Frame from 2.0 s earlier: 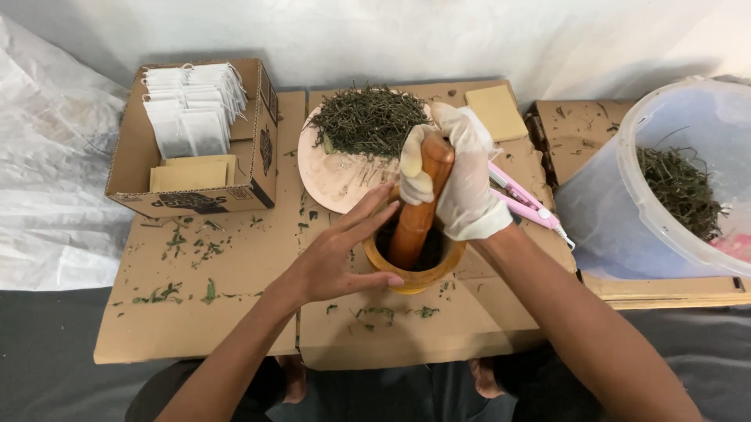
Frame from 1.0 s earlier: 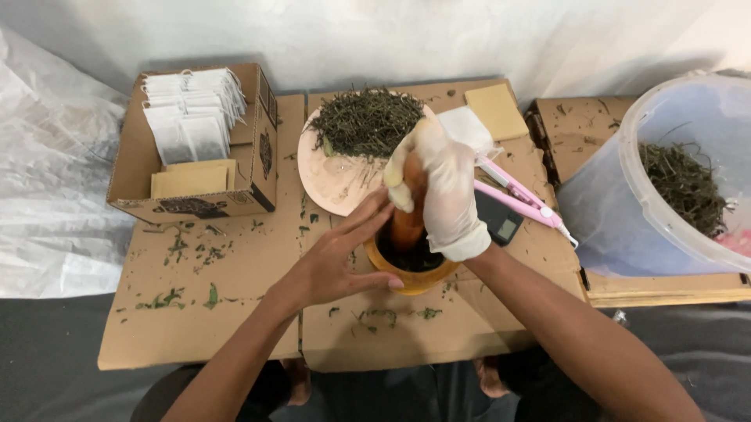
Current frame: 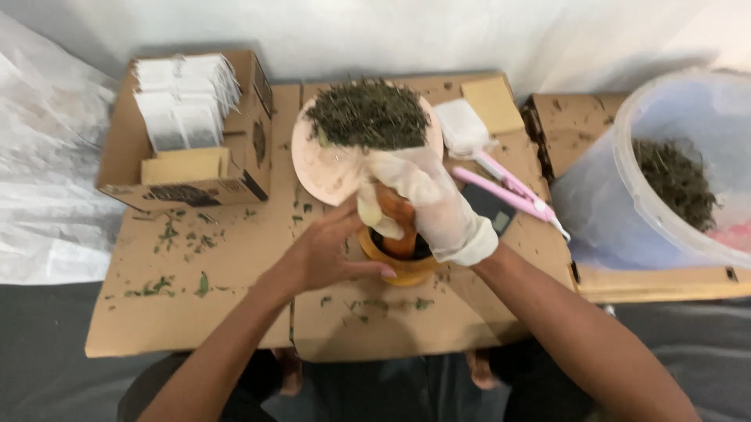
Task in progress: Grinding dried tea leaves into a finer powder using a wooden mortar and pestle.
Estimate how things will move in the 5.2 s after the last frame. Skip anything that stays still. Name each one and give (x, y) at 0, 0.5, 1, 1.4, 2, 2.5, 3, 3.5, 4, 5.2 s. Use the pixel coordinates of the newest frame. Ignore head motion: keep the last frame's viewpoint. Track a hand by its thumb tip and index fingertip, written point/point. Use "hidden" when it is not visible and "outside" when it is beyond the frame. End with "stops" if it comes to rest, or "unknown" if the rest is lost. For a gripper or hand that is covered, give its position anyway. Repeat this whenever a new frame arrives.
wooden pestle: (397, 216) (402, 208) (408, 190) (420, 210) (417, 202) (396, 217) (406, 216) (396, 214) (419, 203) (405, 202)
left hand: (392, 277)/(388, 202) (390, 275)/(388, 201) (396, 284)/(394, 198) (395, 285)/(394, 202) (408, 277)/(382, 208) (397, 308)/(388, 187) (400, 304)/(382, 186) stops
right hand: (370, 166)/(361, 205) (397, 149)/(390, 174) (424, 118)/(389, 172) (410, 144)/(401, 186) (409, 130)/(396, 178) (382, 131)/(367, 189) (438, 127)/(401, 181) (432, 149)/(381, 211) (472, 140)/(419, 183) (426, 107)/(377, 167)

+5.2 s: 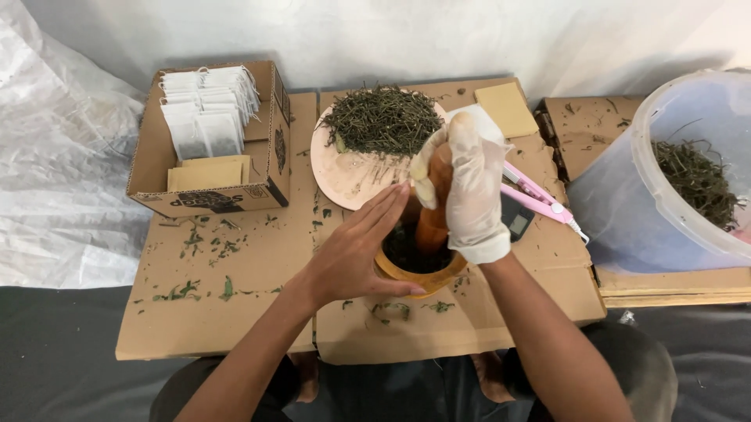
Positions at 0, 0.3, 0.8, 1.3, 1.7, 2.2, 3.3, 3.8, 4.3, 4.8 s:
wooden pestle: (437, 202) (425, 196) (422, 211) (448, 207) (434, 220) (452, 208) (447, 208) (455, 212) (424, 217) (435, 205)
right hand: (460, 109)/(408, 168) (479, 78)/(420, 136) (433, 152)/(416, 218) (466, 142)/(429, 195) (456, 145)/(415, 183) (494, 149)/(450, 173) (493, 131)/(449, 176) (482, 118)/(450, 195) (402, 178)/(414, 235) (489, 117)/(423, 178)

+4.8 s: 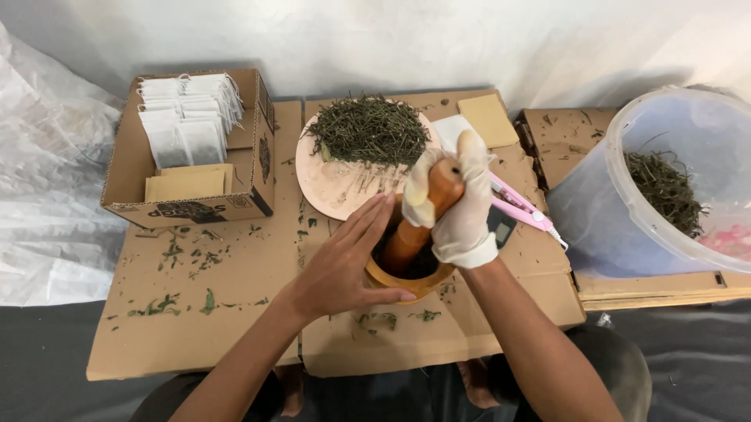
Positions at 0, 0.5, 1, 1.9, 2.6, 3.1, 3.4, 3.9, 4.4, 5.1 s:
wooden pestle: (421, 217) (423, 226) (454, 209) (439, 215) (442, 207) (442, 210) (430, 205) (405, 203) (426, 215) (422, 230)
right hand: (472, 132)/(409, 190) (432, 134)/(401, 221) (554, 145)/(457, 171) (496, 149)/(420, 186) (519, 146)/(441, 168) (473, 132)/(425, 172) (491, 122)/(440, 153) (357, 172)/(363, 183) (403, 160)/(404, 188) (411, 204)/(404, 215)

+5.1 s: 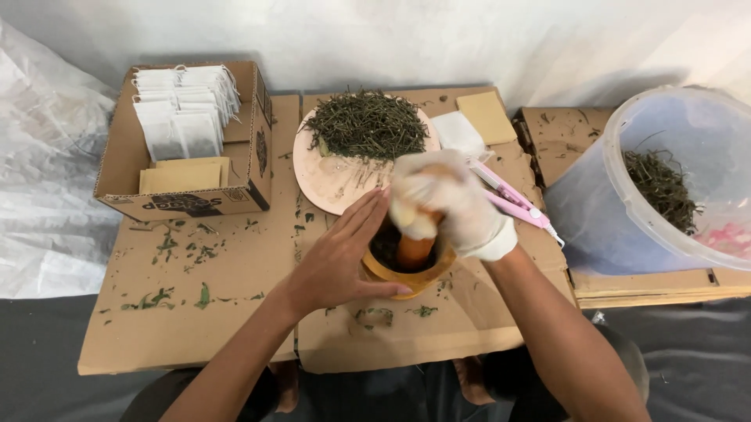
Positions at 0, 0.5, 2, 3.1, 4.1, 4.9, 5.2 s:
wooden pestle: (421, 223) (418, 210) (423, 217) (427, 196) (407, 201) (415, 213) (442, 203)
right hand: (410, 196)/(403, 209) (390, 146)/(386, 182) (373, 182)/(379, 186) (439, 126)/(427, 150) (370, 138)/(374, 168) (387, 171)/(384, 203) (404, 161)/(407, 191)

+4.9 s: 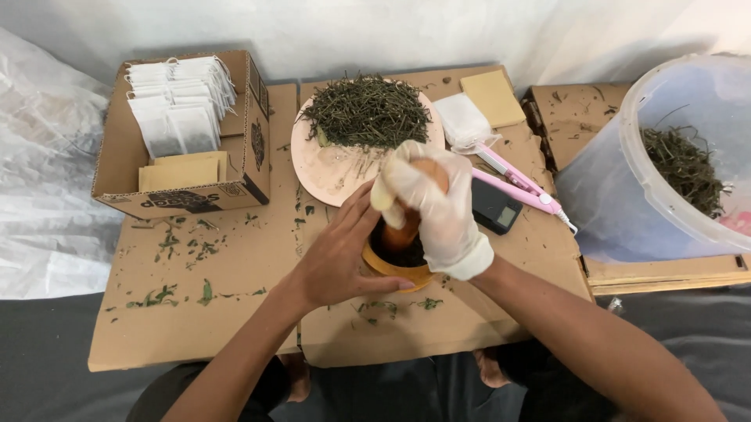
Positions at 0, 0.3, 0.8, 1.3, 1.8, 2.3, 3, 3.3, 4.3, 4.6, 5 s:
wooden pestle: (410, 206) (437, 195) (402, 208) (414, 194) (414, 206) (412, 195) (399, 213) (416, 195) (431, 180) (425, 194) (430, 197)
right hand: (377, 163)/(377, 196) (395, 151)/(400, 183) (371, 153)/(368, 180) (394, 124)/(385, 159) (353, 199)/(370, 205) (410, 95)/(387, 145) (350, 189)/(353, 192) (378, 145)/(379, 167) (411, 109)/(419, 120) (408, 104)/(416, 126) (382, 174)/(387, 174)

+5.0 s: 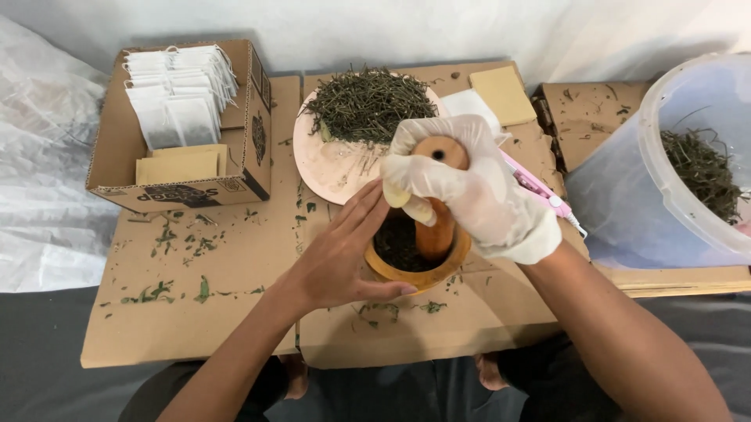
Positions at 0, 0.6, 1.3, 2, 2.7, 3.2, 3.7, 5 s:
wooden pestle: (437, 199) (418, 204) (424, 202) (415, 189) (398, 209) (408, 197) (411, 207) (422, 206)
left hand: (416, 295)/(396, 190) (414, 296)/(396, 193) (417, 298)/(396, 189) (414, 293)/(394, 191) (414, 292)/(398, 197) (412, 291)/(390, 195) (403, 297)/(387, 209) (417, 296)/(394, 189)
right hand: (386, 175)/(391, 174) (363, 174)/(375, 179) (397, 129)/(397, 154) (384, 127)/(385, 153) (351, 153)/(354, 182) (386, 102)/(374, 170) (354, 158)/(357, 173) (405, 117)/(391, 160)

